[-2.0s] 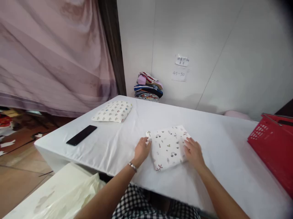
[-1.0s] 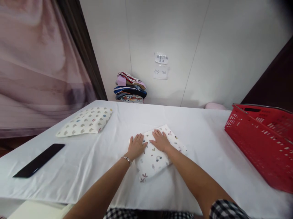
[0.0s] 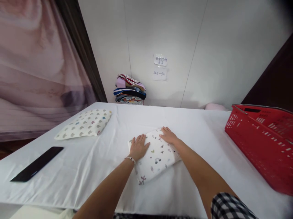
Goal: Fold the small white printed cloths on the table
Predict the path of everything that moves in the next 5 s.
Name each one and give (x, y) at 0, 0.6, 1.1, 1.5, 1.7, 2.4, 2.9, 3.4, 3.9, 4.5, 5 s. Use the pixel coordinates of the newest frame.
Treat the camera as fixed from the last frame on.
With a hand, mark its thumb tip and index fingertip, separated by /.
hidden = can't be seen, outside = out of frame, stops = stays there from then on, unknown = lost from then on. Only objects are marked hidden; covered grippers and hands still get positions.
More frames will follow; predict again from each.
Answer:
white cloth with small rainbow and leaf print: (154, 155) (157, 153) (160, 159) (161, 158) (160, 158) (160, 161) (161, 164) (161, 165) (160, 166) (160, 164) (159, 161)
left hand: (149, 143)/(147, 136) (147, 143)/(146, 138) (145, 160)/(140, 156) (148, 158)/(146, 148) (146, 157)/(145, 149) (140, 158)/(140, 159) (140, 159)/(138, 163) (140, 160)/(138, 163) (140, 162)/(137, 168) (139, 160)/(135, 166) (138, 159)/(137, 162)
right hand: (160, 136)/(161, 129) (179, 157)/(180, 150) (161, 151)/(161, 142) (167, 161)/(169, 151) (168, 165)/(171, 155) (161, 153)/(158, 148) (154, 136)/(150, 130) (154, 136)/(149, 134) (149, 132)/(148, 132) (147, 142)/(147, 135) (160, 153)/(159, 145)

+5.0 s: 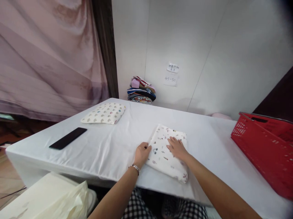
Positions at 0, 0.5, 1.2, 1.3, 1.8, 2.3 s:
white cloth with small rainbow and leaf print: (167, 152) (167, 150) (169, 155) (168, 156) (173, 156) (173, 159)
left hand: (149, 147)/(149, 150) (156, 139)/(152, 139) (158, 136)/(159, 141) (157, 135)/(159, 140) (159, 143)/(159, 144) (176, 151)/(171, 147)

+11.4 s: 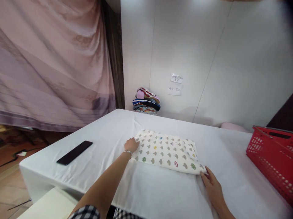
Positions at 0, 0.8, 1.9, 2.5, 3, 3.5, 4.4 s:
white cloth with mushroom print: (167, 151) (167, 152) (166, 152) (166, 152) (159, 164) (159, 165) (160, 177)
left hand: (139, 142)/(135, 141) (139, 142)/(137, 140) (139, 138)/(138, 136) (153, 146)/(157, 144) (123, 181)/(131, 184) (118, 167)/(116, 167) (110, 162)/(111, 154)
right hand: (201, 173)/(205, 167) (202, 173)/(203, 168) (201, 173)/(203, 169) (201, 172)/(202, 167) (206, 179)/(206, 175) (203, 185)/(207, 174) (205, 211)/(197, 194)

